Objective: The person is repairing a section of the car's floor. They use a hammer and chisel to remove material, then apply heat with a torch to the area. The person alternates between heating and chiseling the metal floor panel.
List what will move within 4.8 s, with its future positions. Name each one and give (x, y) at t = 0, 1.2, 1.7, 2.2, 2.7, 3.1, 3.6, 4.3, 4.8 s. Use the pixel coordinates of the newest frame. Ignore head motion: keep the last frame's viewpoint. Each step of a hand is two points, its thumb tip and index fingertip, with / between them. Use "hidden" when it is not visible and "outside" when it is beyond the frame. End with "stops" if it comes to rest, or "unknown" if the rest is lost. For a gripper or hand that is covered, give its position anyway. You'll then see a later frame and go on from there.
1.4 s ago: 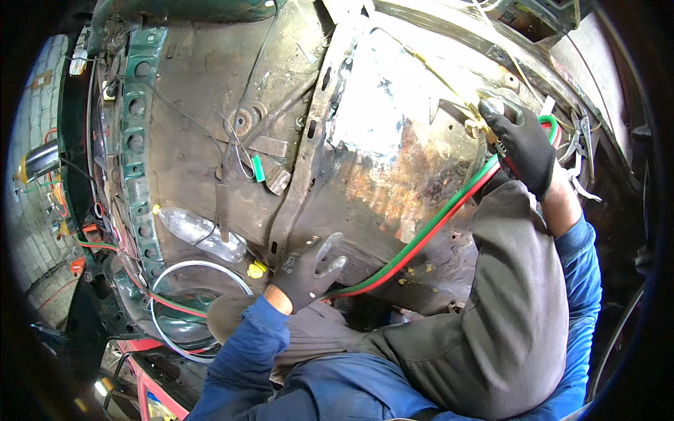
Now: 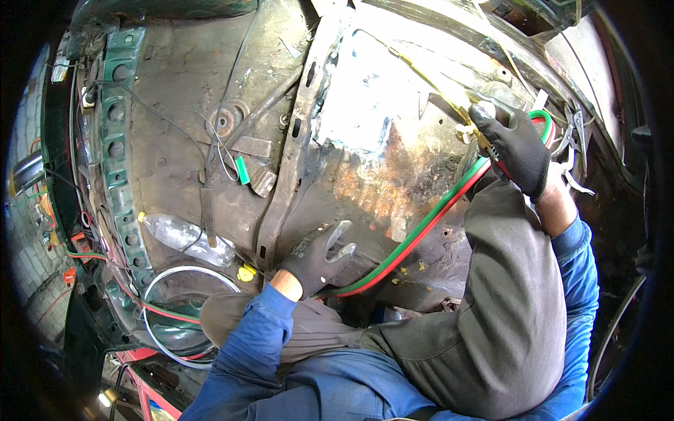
brass gas welding torch: (442, 93) (442, 96) (438, 82) (447, 86) (597, 136) (564, 159) (553, 138) (528, 102) (547, 132)
red and green twin gas hose: (423, 229) (430, 226) (427, 228) (429, 227) (425, 217) (418, 229) (418, 229) (416, 222) (417, 217)
hammer with silver metal handle: (444, 104) (444, 104) (444, 104) (444, 104) (444, 104) (444, 104) (444, 104) (444, 104) (470, 102)
long narrow dark metal strip: (209, 213) (209, 213) (209, 213) (209, 213) (209, 213) (209, 213) (233, 250) hidden hidden
left hand: (350, 250)/(349, 224) (356, 246)/(350, 222) (358, 243)/(351, 221) (361, 240)/(355, 218) (302, 211)/(298, 191) (208, 175)/(209, 169) (240, 184)/(242, 181) (231, 208)/(223, 199) (257, 151)/(262, 141)
right hand: (474, 120)/(484, 133) (468, 122)/(476, 133) (466, 111)/(470, 122) (476, 135)/(478, 109) (587, 215)/(592, 183) (571, 253)/(579, 234) (581, 205)/(584, 187) (542, 116)/(541, 98) (485, 116)/(485, 98)

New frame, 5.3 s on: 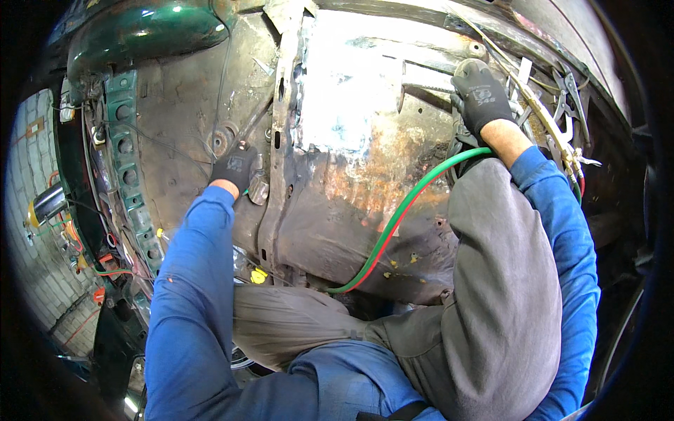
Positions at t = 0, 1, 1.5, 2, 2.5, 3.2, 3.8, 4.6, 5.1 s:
hammer with silver metal handle: (435, 85) (432, 85) (432, 81) (431, 81) (433, 81) (381, 46) (282, 97) (318, 131) (345, 117)
flat tapered rusty chisel: hidden hidden (219, 149) (204, 156) (262, 92) (269, 68) (274, 65) (281, 87) (289, 111)
left hand: (246, 165)/(251, 151) (250, 160)/(255, 154) (254, 169)/(258, 151) (198, 148)/(191, 128) (226, 94)/(213, 97) (289, 67)/(278, 61) (296, 100)/(287, 90) (293, 115)/(272, 88) (286, 133)/(286, 116)
right hand: (458, 96)/(459, 85) (461, 93)/(461, 82) (459, 94)/(461, 85) (460, 94)/(459, 84) (462, 97)/(460, 85) (440, 77)/(437, 62) (369, 129)/(298, 93) (399, 151)/(348, 121) (411, 133)/(393, 108)

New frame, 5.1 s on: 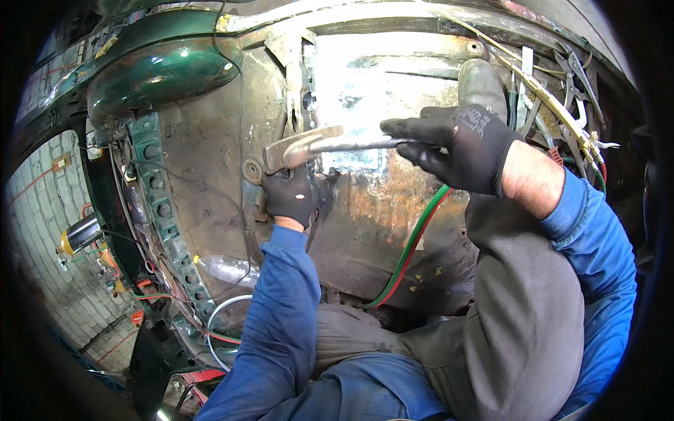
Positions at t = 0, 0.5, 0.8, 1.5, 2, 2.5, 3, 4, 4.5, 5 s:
brass gas welding torch: (553, 105) (553, 105) (553, 105) (553, 105) (553, 105) (553, 105) (553, 105) (553, 105) (546, 93) (590, 141)
red and green twin gas hose: (420, 226) (420, 226) (420, 226) (420, 226) (420, 226) (420, 226) (420, 226) (420, 226) (413, 227) (386, 292)
hammer with silver metal handle: (348, 144) (398, 104) (357, 53) (323, 45) (327, 47) (358, 55) (406, 108) (399, 133) stops
flat tapered rusty chisel: (298, 144) (336, 208) (329, 216) (275, 241) (280, 242) (279, 236) (192, 184) (245, 163) stops
left hand: (302, 162)/(300, 146) (331, 199)/(331, 203) (324, 212)/(323, 217) (253, 235)/(257, 241) (258, 231)/(264, 239) (255, 230)/(263, 235) (188, 197)/(195, 190) (247, 197)/(240, 177) (224, 270)/(219, 256) (206, 312)/(202, 298)
right hand: (411, 152)/(392, 129) (429, 118)/(425, 113) (395, 77)/(399, 61) (355, 49)/(353, 43) (354, 48)/(348, 41) (388, 61)/(387, 49) (423, 129)/(423, 100) (566, 108)/(574, 81) (575, 135)/(588, 110) (624, 175)/(639, 145)

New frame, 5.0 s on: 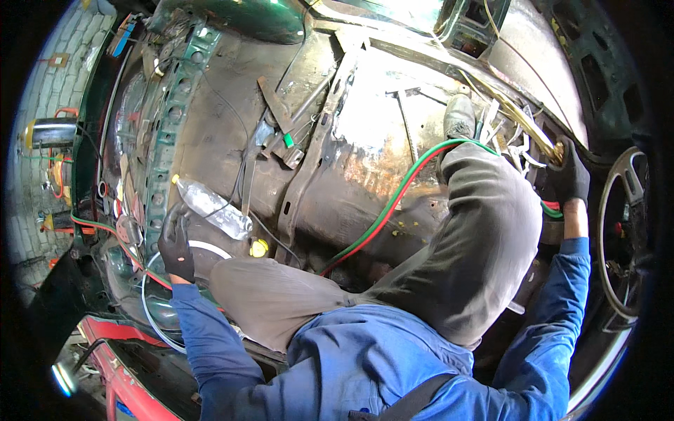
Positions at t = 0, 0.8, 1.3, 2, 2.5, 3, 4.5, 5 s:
brass gas welding torch: (523, 121) (258, 229) (254, 158) (386, 38) (433, 32) (419, 40) (204, 275) (209, 271)
red and green twin gas hose: (395, 200) (405, 169) (370, 228) (396, 198) (391, 202) (394, 204) (357, 249) (356, 246)
green lighter: (288, 140) (288, 140) (288, 140) (288, 140) (279, 139) hidden (199, 204) (189, 209)
left hand: (181, 217)/(181, 204) (229, 215)/(255, 202) (241, 111)/(276, 121) (297, 147)/(283, 141) (284, 144)/(275, 141) (300, 138)/(300, 150) (199, 178)/(218, 166) (196, 175)/(214, 175)
right hand: (552, 159)/(562, 139) (318, 265)/(292, 214) (357, 203)/(350, 169) (472, 137)/(470, 96) (463, 128)/(469, 88) (456, 129)/(461, 92) (359, 244)/(335, 225) (355, 253)/(335, 225)

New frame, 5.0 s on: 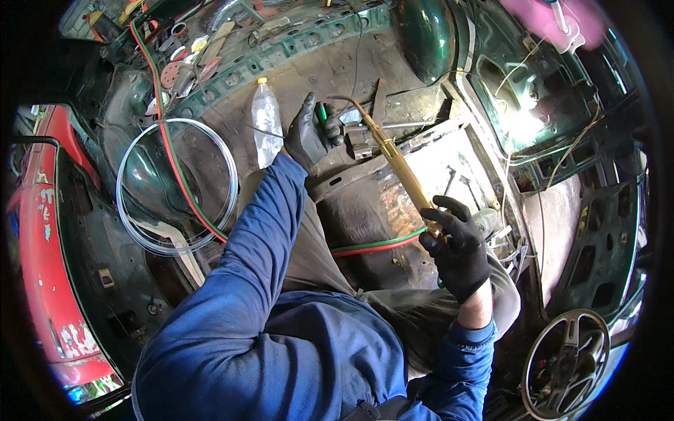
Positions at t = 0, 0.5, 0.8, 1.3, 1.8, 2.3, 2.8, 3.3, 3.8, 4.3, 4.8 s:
brass gas welding torch: (400, 168) (410, 171) (418, 174) (420, 159) (426, 162) (435, 161) (479, 154) stops
red and green twin gas hose: (377, 246) (388, 246) (403, 248) (407, 251) (405, 249) (412, 251) (430, 246) (450, 240) stops
green lighter: (321, 113) (324, 116) (327, 106) hidden hidden hidden (471, 212) (471, 212) (471, 211) (469, 212) (474, 213)
left hand: (314, 95)/(329, 109) (321, 101)/(329, 115) (322, 91)/(335, 104) (406, 162)/(406, 178) (430, 170)/(420, 178) (422, 154)/(419, 158) (467, 235)/(474, 198) (469, 229)/(477, 201) (468, 228)/(478, 200) (464, 227)/(475, 199) (470, 231)/(478, 202)
right hand: (422, 240)/(427, 213) (422, 238)/(427, 212) (425, 237)/(431, 209) (418, 227)/(432, 197) (441, 208)/(436, 219) (450, 206)/(441, 204) (494, 207)/(477, 210) stops

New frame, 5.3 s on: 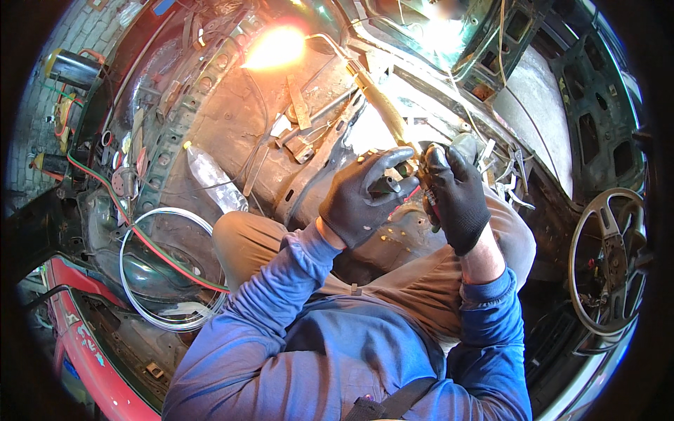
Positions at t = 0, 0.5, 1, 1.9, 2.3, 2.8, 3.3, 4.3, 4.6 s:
brass gas welding torch: (380, 102) (383, 101) (388, 100) (399, 98) (421, 87) (432, 89) (458, 106) (459, 123) (457, 121)
red and green twin gas hose: (400, 207) (433, 217) (438, 216) (448, 213) (474, 175) (416, 169) (431, 171) (429, 180) (430, 179)
green lighter: (401, 169) (404, 169) (409, 168) (404, 174) (420, 147) (302, 115) (281, 102) stops
thin bent filler wire: hidden hidden hidden hidden hidden hidden hidden (323, 104) (329, 84)
left hand: (411, 188)/(408, 154) (413, 185)/(411, 151) (416, 185)/(416, 151) (424, 184)/(422, 146) (447, 167)/(442, 124) (313, 122)/(303, 109) (309, 124)/(307, 105) (319, 115)/(318, 108) (323, 103)/(321, 96)
right hand: (433, 151)/(422, 158) (435, 151)/(423, 158) (439, 149)/(427, 159) (447, 152)/(443, 155) (466, 124)/(466, 126) (465, 116)/(463, 116) (479, 129)/(477, 135) (475, 139)/(473, 147) (475, 138)/(473, 146)

